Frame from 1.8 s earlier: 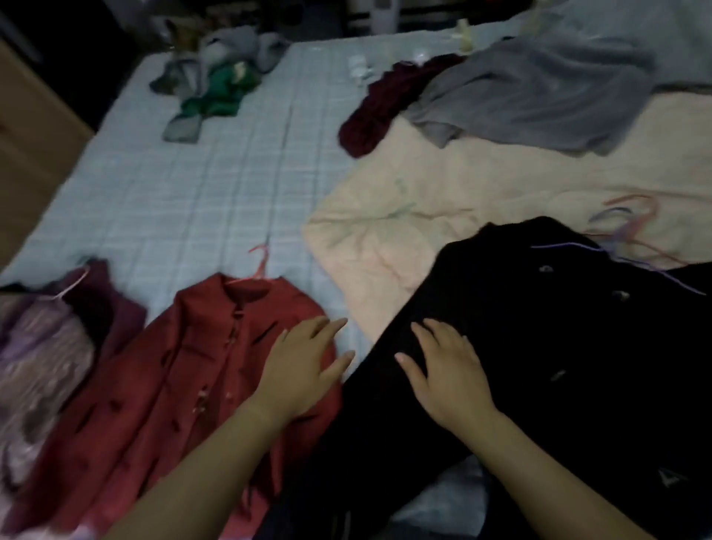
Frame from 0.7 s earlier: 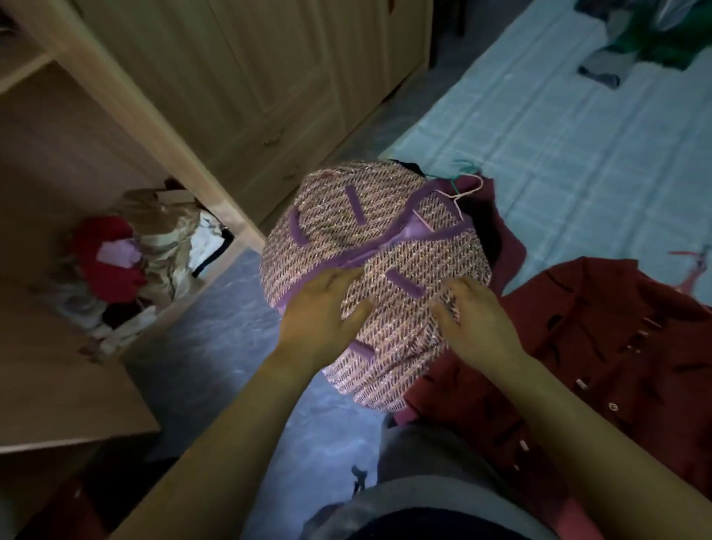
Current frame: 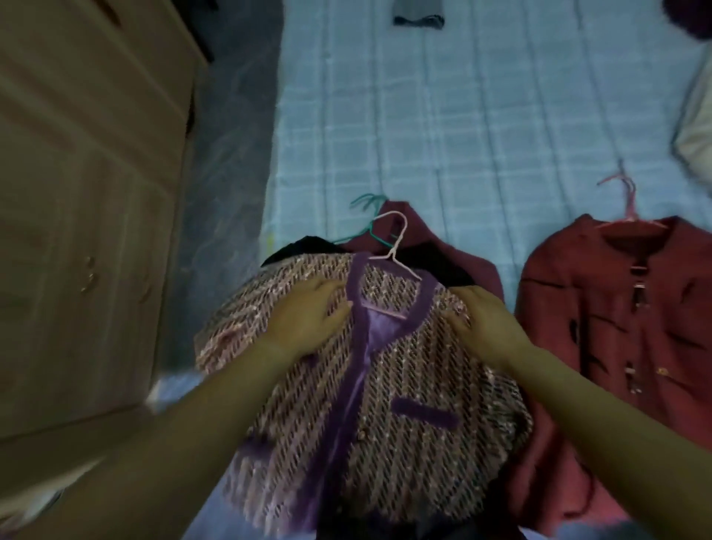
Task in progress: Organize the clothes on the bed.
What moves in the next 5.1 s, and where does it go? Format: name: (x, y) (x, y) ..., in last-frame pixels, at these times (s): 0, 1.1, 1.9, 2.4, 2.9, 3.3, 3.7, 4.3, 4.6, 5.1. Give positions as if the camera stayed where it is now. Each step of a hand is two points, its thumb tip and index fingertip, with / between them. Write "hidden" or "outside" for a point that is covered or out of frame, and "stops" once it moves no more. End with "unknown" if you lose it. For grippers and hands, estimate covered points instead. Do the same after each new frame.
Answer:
tweed jacket with purple trim on a pink hanger: (362, 384) (369, 433) outside outside outside (632, 398) (640, 388) (640, 388) (634, 401) (648, 389)
left hand: (350, 302)/(341, 283) (320, 415)/(299, 388) outside unknown
right hand: (446, 314)/(446, 292) (539, 479)/(532, 445) outside unknown

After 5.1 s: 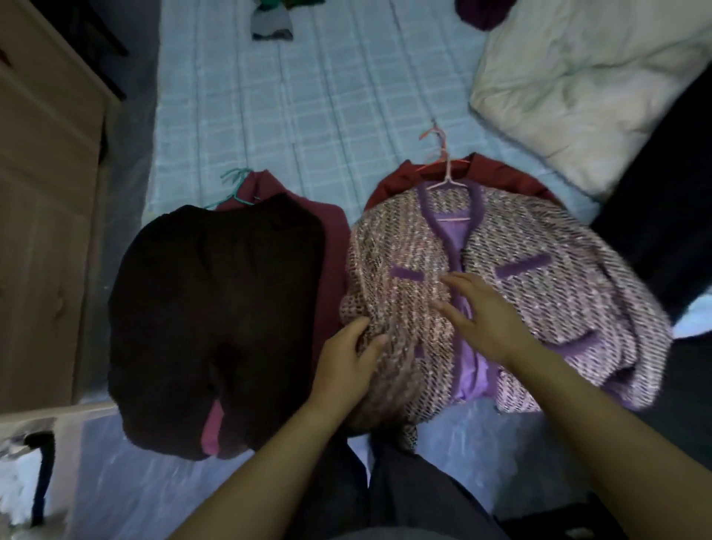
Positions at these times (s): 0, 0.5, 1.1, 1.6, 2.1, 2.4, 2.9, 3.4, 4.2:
tweed jacket with purple trim on a pink hanger: (484, 292) (476, 278) stops
dark brown trousers on a teal hanger: (217, 317) (217, 317) (234, 289) (220, 293) (221, 389) outside outside outside outside
left hand: (386, 336)/(381, 325) (317, 309)/(306, 293) (202, 209)/(201, 201) (180, 206)/(180, 212) (186, 300)/(195, 288) (367, 505)/(362, 453) outside outside outside
right hand: (435, 304)/(440, 281) (341, 301)/(350, 279) (276, 208)/(292, 199) (267, 211)/(275, 206) (349, 353)/(362, 308) outside outside unknown

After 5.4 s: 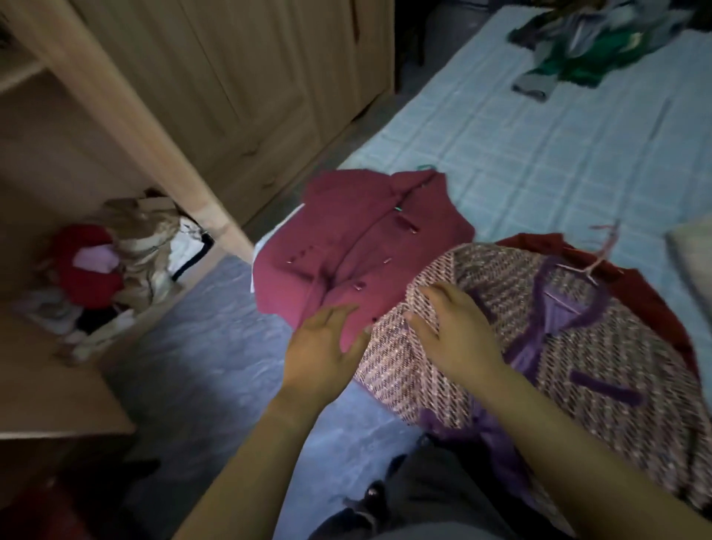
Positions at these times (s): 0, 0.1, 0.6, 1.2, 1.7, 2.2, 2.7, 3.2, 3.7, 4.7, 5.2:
plum collared coat on a teal hanger: (356, 245) (356, 245) (356, 245) (379, 240) (373, 241) (319, 240) (213, 254) (144, 284) (192, 347) (589, 348) (648, 419)
left hand: (370, 327)/(358, 307) (356, 306)/(347, 293) (341, 187)/(340, 190) (392, 165)/(393, 166) (391, 171)/(387, 174) (305, 176)/(309, 160) (173, 210)/(163, 179) (116, 222)/(123, 201) (211, 266)/(213, 243) (618, 225)/(613, 209) outside
right hand: (412, 310)/(426, 296) (398, 291)/(413, 283) (393, 191)/(407, 185) (440, 203)/(457, 204) (428, 197)/(434, 204) (373, 205)/(381, 197) (265, 236)/(273, 216) (185, 265)/(191, 243) (276, 378)/(287, 356) outside outside

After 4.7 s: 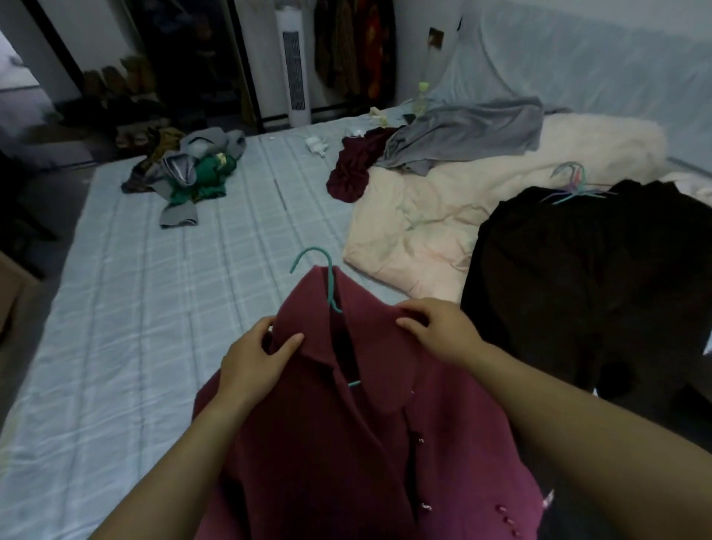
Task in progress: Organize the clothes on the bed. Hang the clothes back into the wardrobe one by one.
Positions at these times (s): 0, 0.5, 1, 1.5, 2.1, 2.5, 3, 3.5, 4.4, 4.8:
dark brown trousers on a teal hanger: (595, 289) (595, 289) (595, 289) (572, 293) (623, 322) (652, 381) (661, 418) outside outside outside
plum collared coat on a teal hanger: (367, 440) (434, 428) (434, 428) (434, 428) (434, 428) (434, 428) (434, 428) (434, 428) hidden hidden
left hand: (300, 335)/(288, 321) (411, 302)/(398, 295) (559, 226)/(544, 227) (548, 223)/(535, 211) (616, 239)/(611, 237) (685, 318)/(663, 312) (709, 414)/outside outside unknown
right hand: (399, 320)/(393, 308) (470, 307)/(473, 290) (628, 215)/(633, 203) (609, 205)/(607, 200) (673, 242)/(673, 237) outside/(706, 291) outside/(693, 337) outside unknown

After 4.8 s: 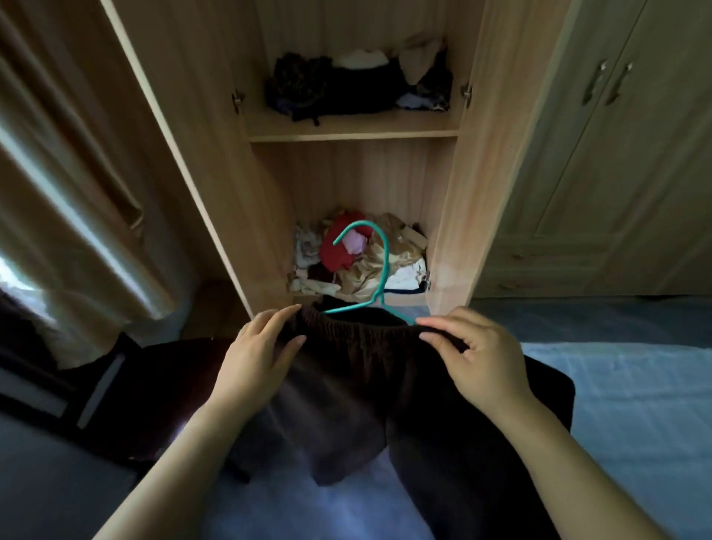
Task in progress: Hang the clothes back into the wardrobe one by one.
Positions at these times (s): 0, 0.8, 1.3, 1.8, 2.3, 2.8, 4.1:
dark brown trousers on a teal hanger: (400, 412) (368, 70) outside outside outside outside outside
left hand: (306, 335)/(298, 307) (339, 31)/(338, 25) outside outside outside outside (440, 35)/(439, 6)
right hand: (423, 333)/(417, 319) (399, 15)/(398, 9) outside outside outside outside (443, 46)/(459, 33)

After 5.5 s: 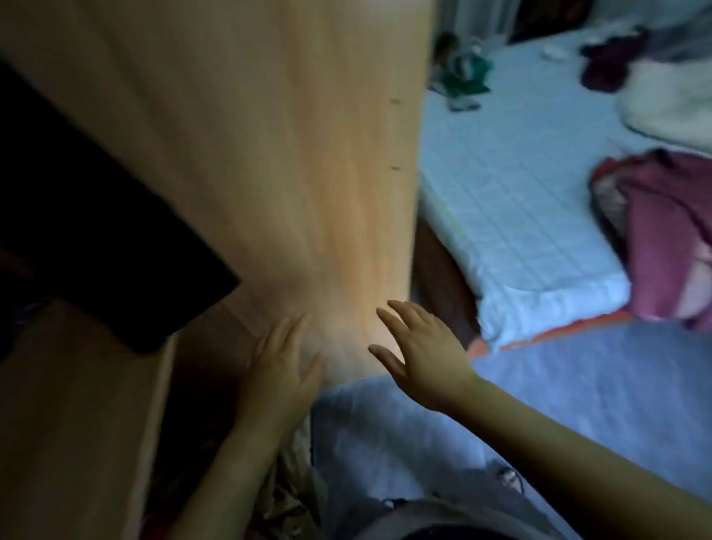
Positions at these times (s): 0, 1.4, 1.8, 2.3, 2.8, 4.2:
left hand: (327, 349)/(307, 313) outside outside outside outside outside
right hand: (370, 344)/(382, 321) outside outside outside outside outside

